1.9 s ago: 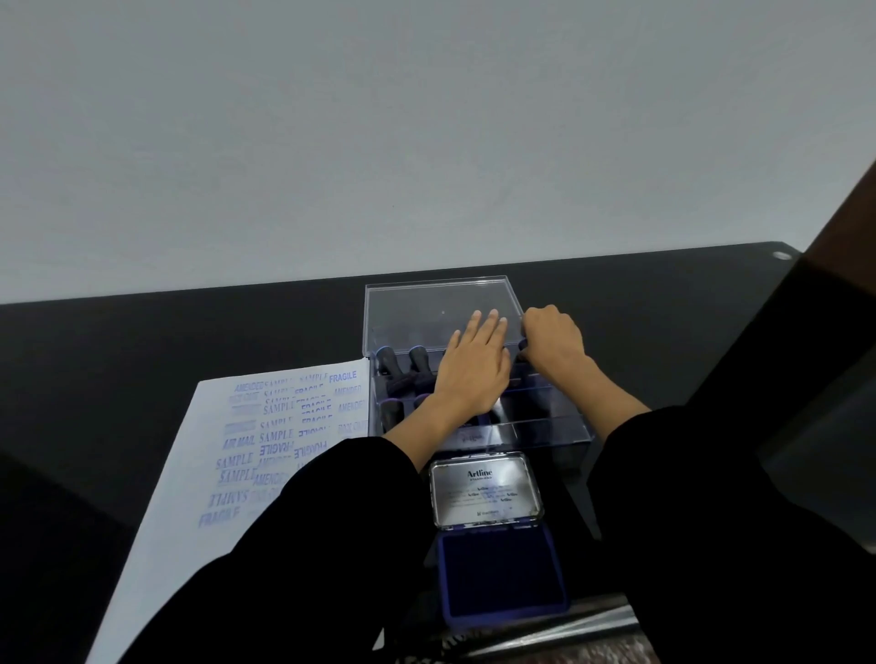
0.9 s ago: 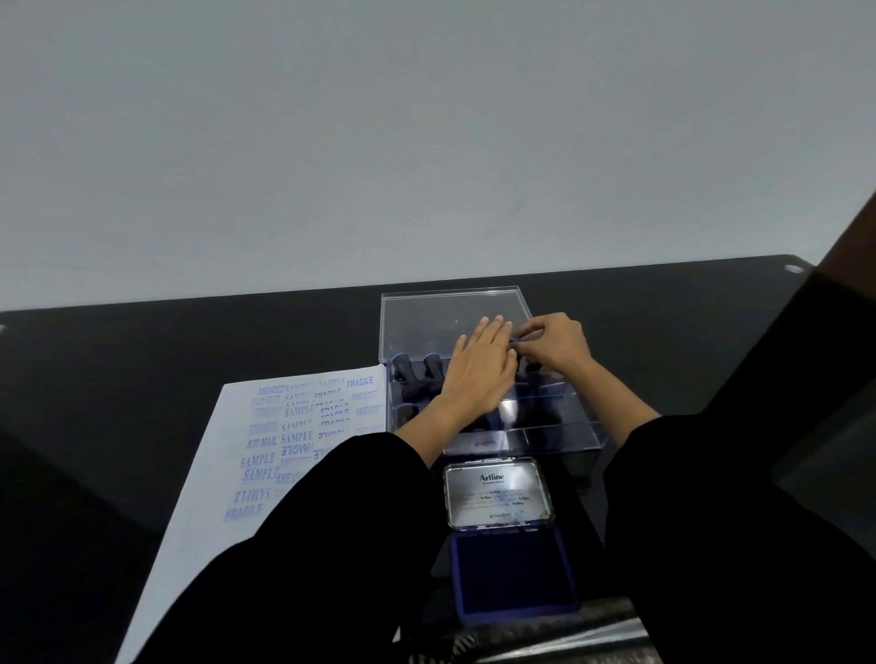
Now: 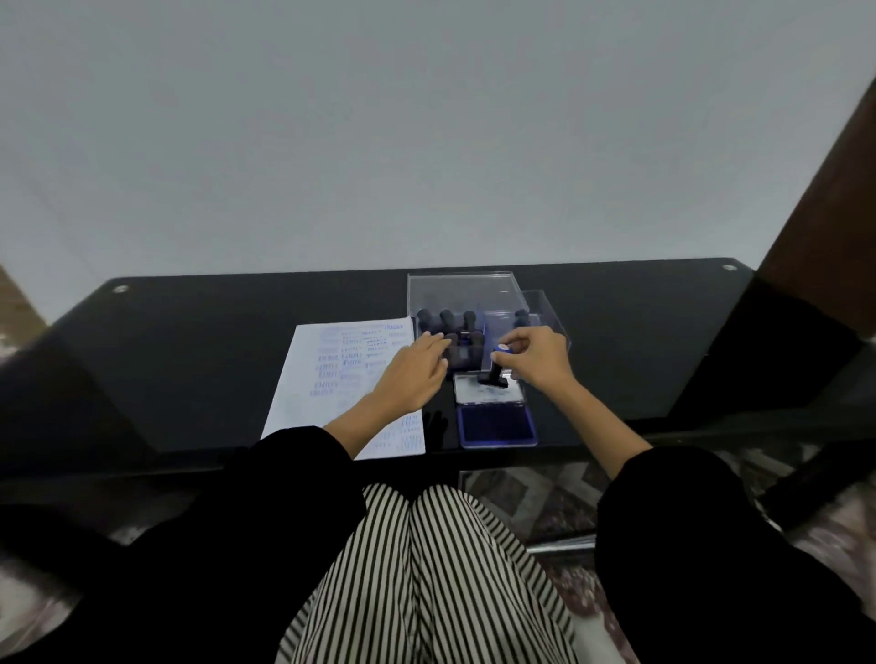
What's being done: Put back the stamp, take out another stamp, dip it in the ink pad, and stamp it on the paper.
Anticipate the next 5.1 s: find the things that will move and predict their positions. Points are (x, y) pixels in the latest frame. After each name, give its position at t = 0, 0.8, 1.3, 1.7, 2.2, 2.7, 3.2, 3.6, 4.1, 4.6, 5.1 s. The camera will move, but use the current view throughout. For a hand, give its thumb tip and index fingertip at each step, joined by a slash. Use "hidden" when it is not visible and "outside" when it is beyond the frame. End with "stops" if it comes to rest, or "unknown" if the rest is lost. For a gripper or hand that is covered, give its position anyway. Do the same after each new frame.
black rubber stamp with blue top: (497, 368) (480, 406) (484, 419) (483, 415) (484, 417) (481, 413) (480, 410) (482, 403) (381, 360) (317, 380) (318, 387)
left hand: (444, 358)/(447, 336) (441, 413)/(435, 386) (441, 415)/(436, 387) (440, 416)/(435, 387) (441, 415)/(435, 388) (441, 415)/(434, 387) (441, 415)/(434, 386) (440, 408)/(435, 383) (310, 348)/(319, 335) (276, 376)/(286, 358) (289, 382)/(294, 363)
right hand: (492, 354)/(499, 345) (476, 395)/(480, 396) (490, 395)/(488, 411) (490, 394)/(487, 403) (488, 398)/(489, 412) (489, 395)/(488, 405) (486, 391)/(488, 401) (482, 388)/(488, 400) (378, 330)/(388, 344) (301, 354)/(319, 365) (298, 364)/(318, 373)

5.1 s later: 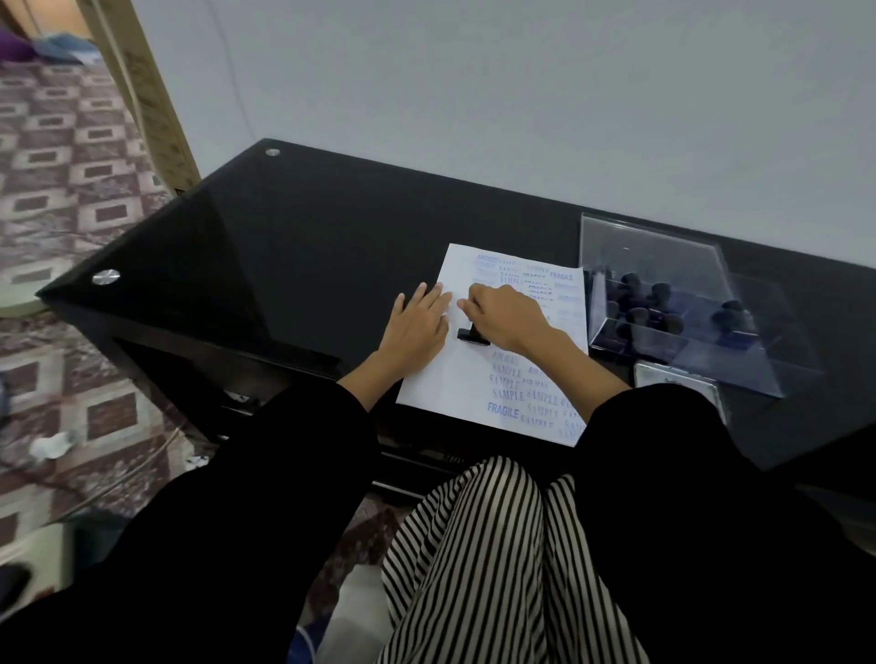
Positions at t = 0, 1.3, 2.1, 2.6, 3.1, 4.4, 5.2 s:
black rubber stamp with blue top: (475, 329) (468, 334) (470, 333) (467, 334) (468, 334) (467, 333) (563, 351)
left hand: (441, 311)/(446, 289) (442, 313)/(444, 288) (441, 313)/(445, 289) (443, 313)/(445, 289) (441, 313)/(445, 289) (443, 314)/(445, 289) (490, 307)/(502, 294)
right hand: (461, 296)/(478, 311) (465, 307)/(471, 317) (468, 298)/(477, 313) (466, 304)/(475, 317) (466, 304)/(474, 314) (465, 303)/(471, 313) (567, 315)/(579, 330)

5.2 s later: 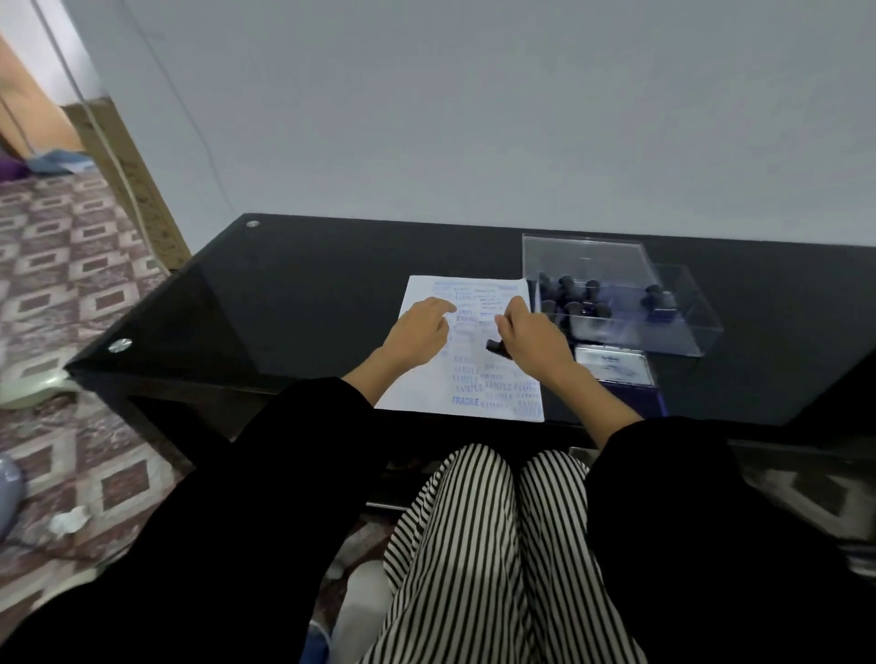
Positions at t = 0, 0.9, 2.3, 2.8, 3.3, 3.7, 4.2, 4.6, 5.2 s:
black rubber stamp with blue top: (502, 342) (665, 252) (635, 290) hidden hidden hidden hidden (634, 301) (634, 301)
black rubber stamp with light blue label: (593, 293) (593, 293) (593, 293) (593, 293) (589, 295) (592, 285) (628, 258) (641, 323) (615, 390)
left hand: (441, 318)/(451, 307) (610, 264)/(620, 252) (603, 266)/(603, 250) (548, 264)/(547, 250) (545, 264)/(547, 252) (551, 262)/(546, 246) (563, 266)/(563, 251) (574, 317)/(579, 300) (559, 380)/(559, 351)
right hand: (500, 313)/(512, 324) (651, 238)/(656, 239) (620, 282)/(627, 280) (585, 259)/(585, 254) (584, 278)/(593, 278) (583, 276)/(584, 266) (617, 254)/(620, 243) (623, 325)/(626, 311) (602, 384)/(610, 385)

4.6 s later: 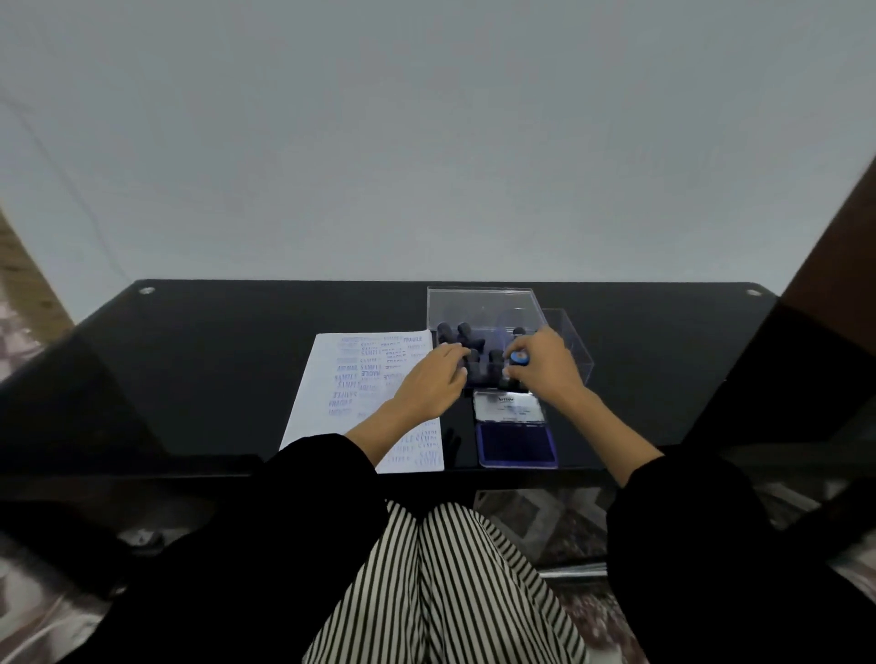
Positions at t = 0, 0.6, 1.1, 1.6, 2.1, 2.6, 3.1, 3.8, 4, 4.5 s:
black rubber stamp with light blue label: (517, 366) (503, 430) (495, 430) (499, 432) (500, 432) (500, 423) (500, 428) (500, 430) (500, 424) (500, 431)
left hand: (461, 365)/(467, 348) (457, 426)/(457, 397) (458, 432)/(460, 406) stops
right hand: (504, 368)/(507, 355) (493, 425)/(500, 425) (494, 414)/(499, 421) (495, 418)/(503, 429) (497, 418)/(503, 428) (497, 411)/(502, 418) (496, 415)/(503, 424) (495, 416)/(503, 425) (494, 411)/(503, 417) (492, 418)/(504, 428)

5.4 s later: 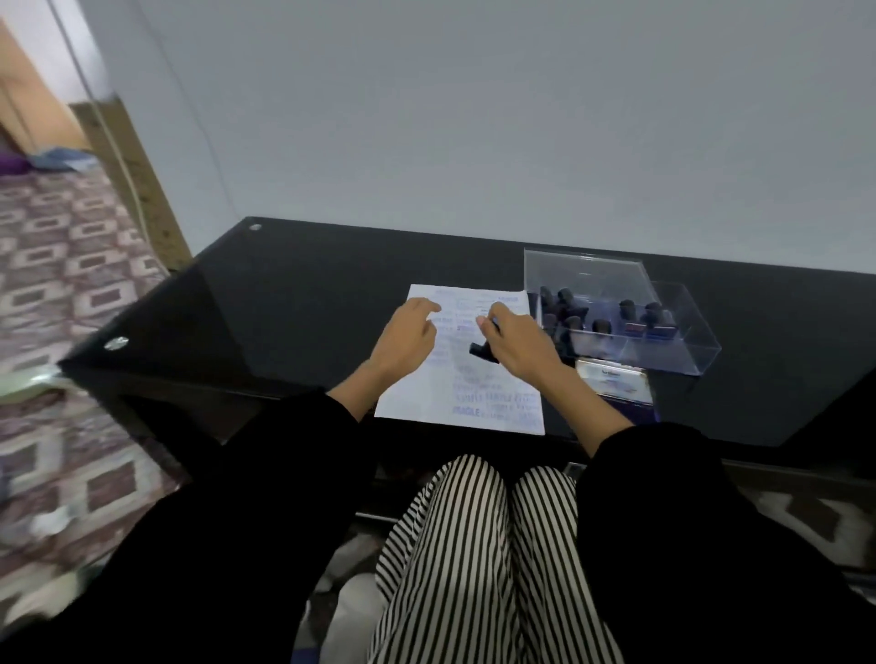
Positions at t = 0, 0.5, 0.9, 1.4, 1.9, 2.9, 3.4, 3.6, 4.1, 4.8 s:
black rubber stamp with light blue label: (486, 346) (439, 356) stops
left hand: (426, 319)/(437, 306) (407, 343)/(410, 325) stops
right hand: (480, 314)/(495, 330) (429, 328)/(442, 342) (424, 335)/(437, 344) (427, 342)/(436, 350) (429, 342)/(436, 350) (428, 348)/(434, 356) (428, 337)/(435, 346) (428, 337)/(435, 346) (428, 348)/(434, 357) (426, 337)/(437, 345)

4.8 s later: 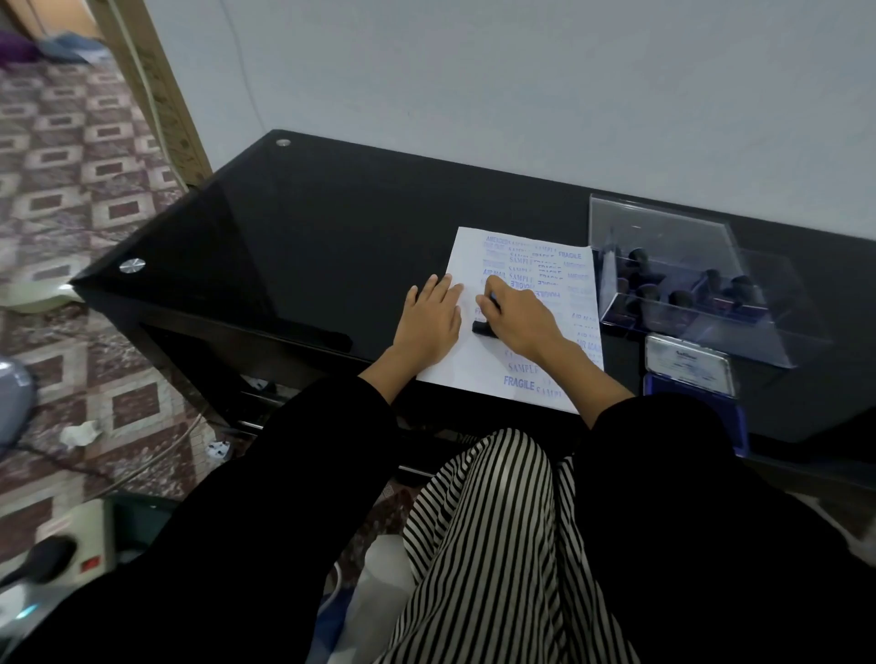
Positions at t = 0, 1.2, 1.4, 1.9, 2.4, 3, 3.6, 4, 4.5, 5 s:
black rubber stamp with light blue label: (487, 320) (680, 263) (715, 244) (695, 238) (673, 255) (670, 265) hidden hidden hidden hidden
black rubber stamp with light blue label: (639, 264) (639, 264) (639, 264) (639, 264) (639, 264) (639, 264) (648, 271) (649, 269) (695, 249) (750, 326)
left hand: (454, 304)/(455, 279) (590, 253)/(592, 235) (646, 224)/(646, 205) (647, 239)/(649, 217) (643, 238)/(647, 216) (639, 239)/(647, 216) (638, 240)/(647, 217) (638, 240)/(647, 218) (667, 232)/(663, 218) (701, 275)/(702, 274)
right hand: (481, 293)/(491, 303) (671, 236)/(696, 240) (720, 213)/(737, 218) (688, 214)/(707, 218) (666, 235)/(678, 231) (661, 247)/(677, 242) (642, 257)/(664, 259) (638, 261)/(658, 260) (687, 242)/(708, 230) (731, 321)/(742, 312)

